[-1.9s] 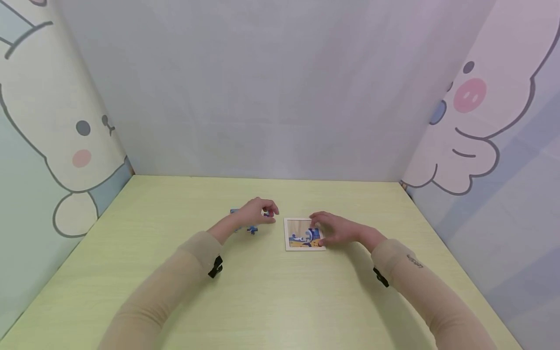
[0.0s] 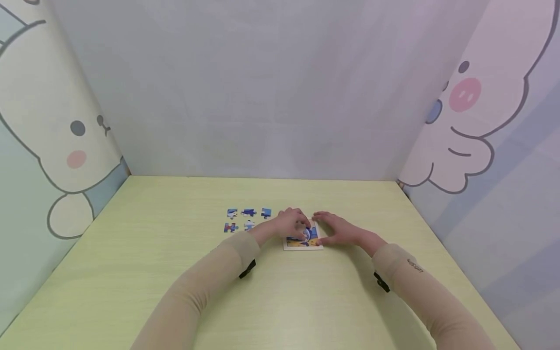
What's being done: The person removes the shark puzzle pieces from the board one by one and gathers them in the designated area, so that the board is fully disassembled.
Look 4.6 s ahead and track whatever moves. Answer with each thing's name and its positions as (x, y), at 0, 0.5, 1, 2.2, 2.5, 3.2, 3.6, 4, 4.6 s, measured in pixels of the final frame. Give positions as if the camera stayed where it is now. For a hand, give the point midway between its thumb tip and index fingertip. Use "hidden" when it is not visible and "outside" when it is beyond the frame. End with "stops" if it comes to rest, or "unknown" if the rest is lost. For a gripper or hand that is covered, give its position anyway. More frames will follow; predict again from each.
blue and white puzzle piece: (312, 233) (313, 232) (312, 231) (283, 221) (275, 225) (269, 229) (269, 229) (269, 229) hidden
left hand: (310, 236) (309, 233) (309, 232) (278, 222) (270, 226) (263, 228) (274, 229) (283, 237) (291, 243)

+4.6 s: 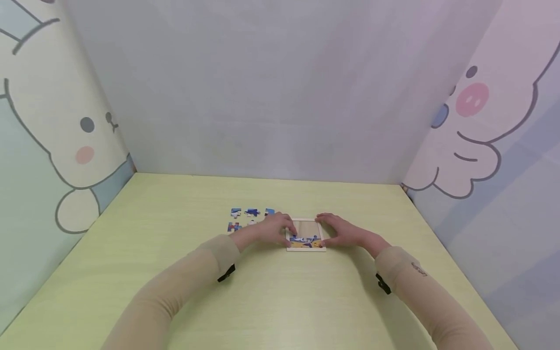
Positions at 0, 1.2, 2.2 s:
left hand: (295, 244) (295, 244) (291, 232)

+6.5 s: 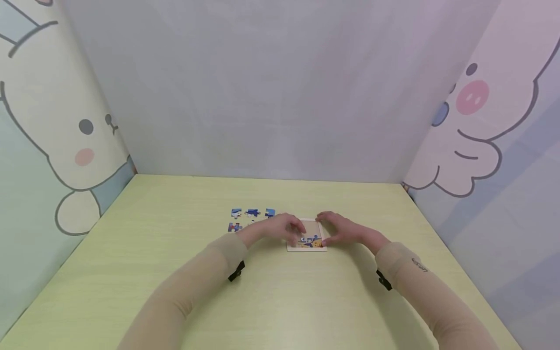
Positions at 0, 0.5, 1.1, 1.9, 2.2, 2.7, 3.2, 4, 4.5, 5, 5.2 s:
dark blue, white and yellow edge puzzle piece: (307, 243) (306, 243) (307, 243) (307, 242) (307, 237) (297, 232) (275, 232) (252, 243) stops
left hand: (302, 240) (303, 243) (303, 244) (306, 241) (305, 235) (295, 231) (271, 231) (247, 242) (256, 232) (280, 226) (291, 227)

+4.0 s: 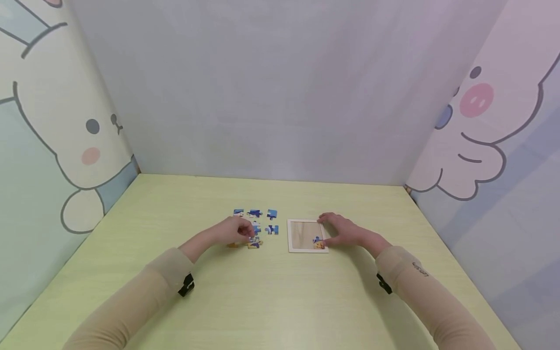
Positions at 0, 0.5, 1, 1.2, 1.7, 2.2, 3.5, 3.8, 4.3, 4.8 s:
orange and blue corner puzzle piece: (318, 243) (318, 243) (318, 243) (318, 243) (318, 243) (318, 242) (319, 242) (319, 239) (311, 237) (292, 236)
left hand: (249, 242) (259, 233) (283, 227) (293, 228) (313, 237) (315, 244) (319, 241) (318, 238) (309, 234) (289, 235)

